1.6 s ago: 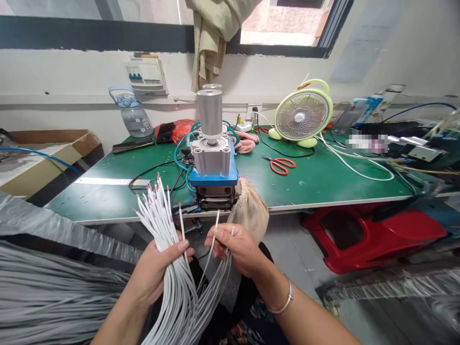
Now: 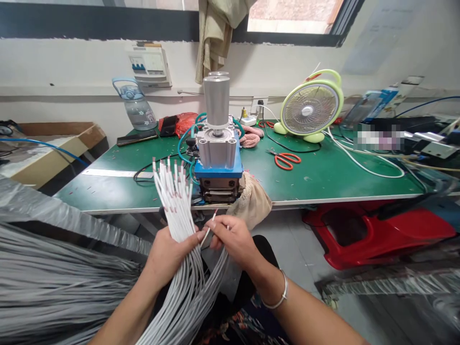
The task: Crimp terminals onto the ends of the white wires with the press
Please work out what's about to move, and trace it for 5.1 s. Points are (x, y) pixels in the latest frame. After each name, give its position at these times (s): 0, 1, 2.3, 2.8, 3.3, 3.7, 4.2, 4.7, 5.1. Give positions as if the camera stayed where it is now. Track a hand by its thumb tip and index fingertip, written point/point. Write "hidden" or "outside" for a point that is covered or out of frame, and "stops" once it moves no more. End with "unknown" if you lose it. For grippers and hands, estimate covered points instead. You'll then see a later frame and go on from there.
bundle of white wires: (187, 254) (170, 241) (173, 269) (190, 269) (173, 257) (188, 266) (171, 254) (182, 261) (177, 251)
left hand: (202, 234)/(197, 230) (176, 210)/(165, 204) (185, 245)/(175, 238) (207, 253)/(203, 247) (184, 231)/(171, 223) (207, 249)/(202, 246) (185, 228)/(173, 225) (194, 234)/(186, 235) (181, 216)/(178, 221)
right hand: (209, 221)/(205, 231) (223, 209)/(219, 214) (221, 204)/(219, 213) (207, 226)/(205, 236) (224, 196)/(221, 203) (217, 220)/(211, 223) (223, 193)/(221, 205) (208, 235)/(208, 244) (203, 230)/(196, 245)

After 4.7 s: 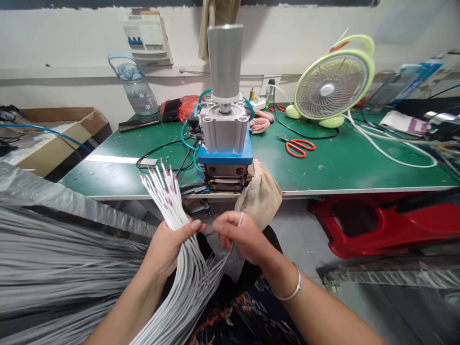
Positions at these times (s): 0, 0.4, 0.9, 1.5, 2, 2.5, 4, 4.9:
bundle of white wires: (187, 249) (182, 239) (173, 217) (189, 237) (196, 250) (183, 244) (192, 250) (174, 239)
left hand: (199, 223)/(191, 223) (185, 204)/(183, 209) (154, 162)/(156, 173) (197, 209)/(190, 206) (210, 230)/(206, 225) (192, 217)/(183, 213) (204, 227)/(197, 222) (184, 210)/(169, 205)
right hand: (214, 225)/(213, 234) (209, 219)/(201, 235) (230, 183)/(224, 194) (222, 209)/(214, 223) (218, 205)/(216, 215) (230, 188)/(229, 203) (226, 209)/(226, 220) (229, 187)/(227, 192)

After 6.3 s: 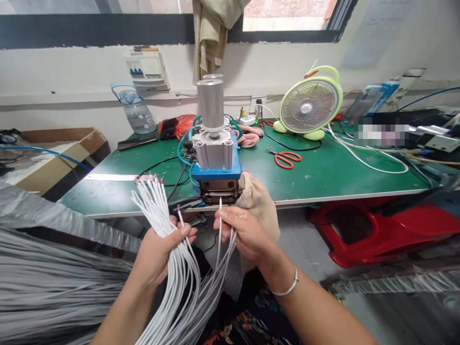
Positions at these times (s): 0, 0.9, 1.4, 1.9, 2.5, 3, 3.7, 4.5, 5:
bundle of white wires: (178, 254) (154, 249) (164, 253) (179, 264) (185, 282) (180, 281) (184, 281) (174, 263) (189, 273)
left hand: (191, 228)/(177, 223) (165, 215)/(147, 216) (177, 226)/(162, 224) (188, 231)/(182, 229) (194, 275)/(197, 271) (191, 259)/(190, 256) (201, 270)/(196, 274) (181, 240)/(180, 240) (206, 256)/(198, 257)
right hand: (221, 209)/(218, 217) (223, 197)/(221, 199) (230, 215)/(225, 220) (240, 246)/(245, 215) (179, 295)/(170, 293) (201, 250)/(200, 256) (202, 221)/(200, 226) (221, 209)/(216, 221) (216, 222)/(208, 228)

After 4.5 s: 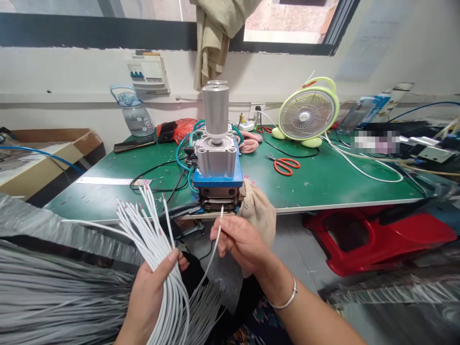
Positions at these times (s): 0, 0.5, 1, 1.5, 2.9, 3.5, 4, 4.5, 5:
bundle of white wires: (169, 276) (185, 287) (155, 267) (174, 282) (174, 281) (176, 277) (156, 265) (165, 261) (183, 297)
left hand: (177, 250)/(176, 251) (204, 268)/(195, 269) (151, 236)/(154, 228) (193, 256)/(187, 249) (190, 254)/(178, 247) (190, 248)/(176, 240) (157, 222)/(152, 215) (169, 225)/(168, 219) (200, 278)/(193, 278)
right hand: (220, 218)/(215, 230) (215, 232)/(207, 237) (222, 205)/(224, 218) (216, 230)/(216, 242) (215, 225)/(217, 240) (212, 226)/(210, 234) (217, 209)/(212, 221) (216, 221)/(213, 234) (205, 236)/(200, 246)

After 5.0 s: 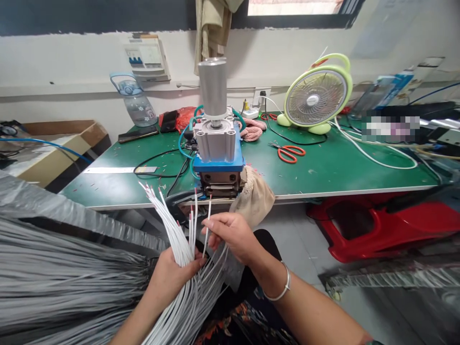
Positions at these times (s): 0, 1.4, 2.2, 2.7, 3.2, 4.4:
bundle of white wires: (189, 273) (178, 265) (191, 267) (174, 250) (188, 260) (193, 256)
left hand: (205, 258)/(198, 258) (189, 239)/(185, 235) (204, 249)/(199, 243) (186, 225)/(180, 219) (204, 237)/(196, 234) (212, 244)/(202, 244)
right hand: (208, 220)/(204, 229) (223, 192)/(218, 199) (207, 218)/(205, 230) (226, 193)/(221, 202) (213, 217)/(208, 219) (211, 216)/(207, 227)

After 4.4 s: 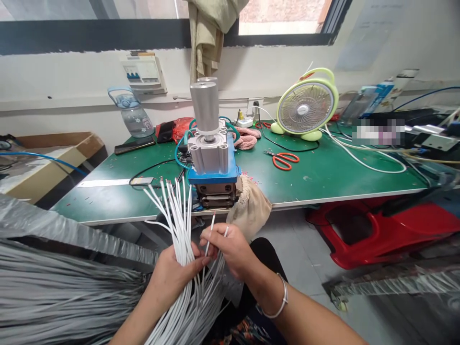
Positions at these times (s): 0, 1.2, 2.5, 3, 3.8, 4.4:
bundle of white wires: (188, 270) (183, 283) (185, 289) (167, 275) (181, 285) (160, 269)
left hand: (208, 257)/(198, 257) (202, 267)/(191, 261) (201, 274)/(198, 276) (180, 252)/(173, 248) (195, 264)/(186, 256) (171, 243)/(167, 234)
right hand: (206, 227)/(202, 239) (208, 236)/(204, 234) (214, 225)/(208, 232) (218, 204)/(213, 210) (221, 218)/(214, 224) (214, 211)/(207, 223)

